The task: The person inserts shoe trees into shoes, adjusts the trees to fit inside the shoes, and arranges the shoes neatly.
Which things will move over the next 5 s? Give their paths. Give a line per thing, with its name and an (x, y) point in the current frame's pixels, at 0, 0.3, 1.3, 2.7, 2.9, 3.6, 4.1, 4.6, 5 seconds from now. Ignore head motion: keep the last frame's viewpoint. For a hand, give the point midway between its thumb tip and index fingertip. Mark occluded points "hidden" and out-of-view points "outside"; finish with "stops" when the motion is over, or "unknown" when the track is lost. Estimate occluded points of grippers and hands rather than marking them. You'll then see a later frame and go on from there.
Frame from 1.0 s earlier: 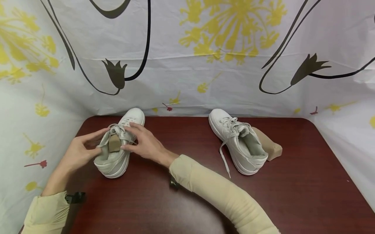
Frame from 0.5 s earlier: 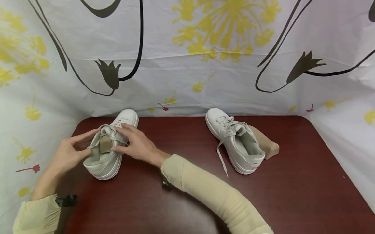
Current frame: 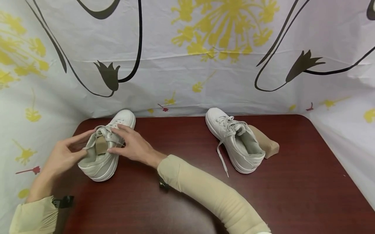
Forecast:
left hand: (95, 141) (95, 141) (98, 141) (124, 133) (127, 134) (145, 138) (151, 137) (164, 135) (169, 133)

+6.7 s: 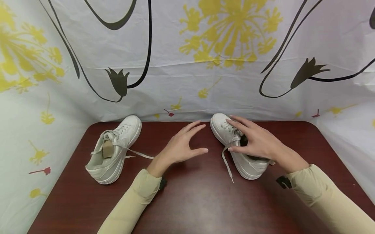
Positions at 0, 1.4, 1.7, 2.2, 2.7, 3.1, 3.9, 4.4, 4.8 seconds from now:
left hand: (210, 137) (234, 136) (240, 137) (244, 137) stops
right hand: (232, 134) (260, 130) (266, 132) (267, 138) (268, 145) (269, 149) (274, 150) (279, 148) (281, 147)

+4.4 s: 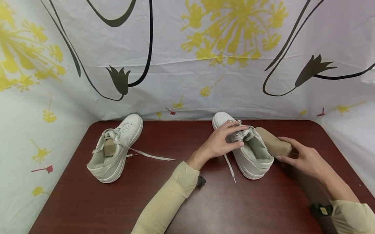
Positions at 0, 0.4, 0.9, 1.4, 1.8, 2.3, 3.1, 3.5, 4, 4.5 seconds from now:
brown cardboard shoe tree: (274, 143) (276, 143) (277, 144) (278, 144) (281, 143) (284, 144) (289, 149) (290, 151) (286, 161) (284, 164)
right hand: (282, 147) (284, 147) (287, 146) (288, 148) (292, 148) (296, 149) (305, 152) (307, 155) (304, 162) (302, 164)

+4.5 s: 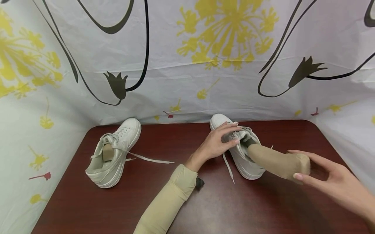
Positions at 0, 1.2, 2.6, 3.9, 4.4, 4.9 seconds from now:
brown cardboard shoe tree: (279, 162) (274, 159) (268, 155) (262, 151) (259, 150) (258, 150)
right hand: (297, 163) (292, 157) (281, 151) (273, 144) (268, 144) (267, 145)

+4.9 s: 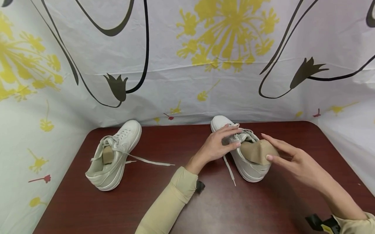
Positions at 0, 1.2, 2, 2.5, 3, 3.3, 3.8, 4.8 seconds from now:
brown cardboard shoe tree: (259, 152) (255, 150) (253, 149) (252, 148) (251, 147) stops
right hand: (269, 147) (262, 146) (258, 144) (257, 144) (254, 143) stops

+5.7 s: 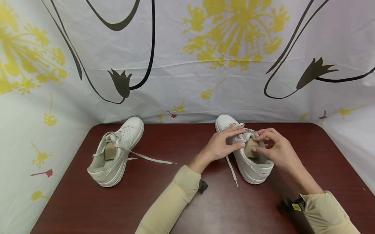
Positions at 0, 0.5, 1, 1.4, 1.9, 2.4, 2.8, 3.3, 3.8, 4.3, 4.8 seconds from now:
left hand: (249, 137) (249, 137) (248, 137) (248, 137) (249, 137) (248, 136) (245, 135) (246, 138) (245, 139) (245, 140) (242, 141)
right hand: (256, 145) (256, 144) (258, 141) (257, 140) (257, 140) (256, 136) (254, 136) (258, 136) (258, 137) (259, 143) (259, 146)

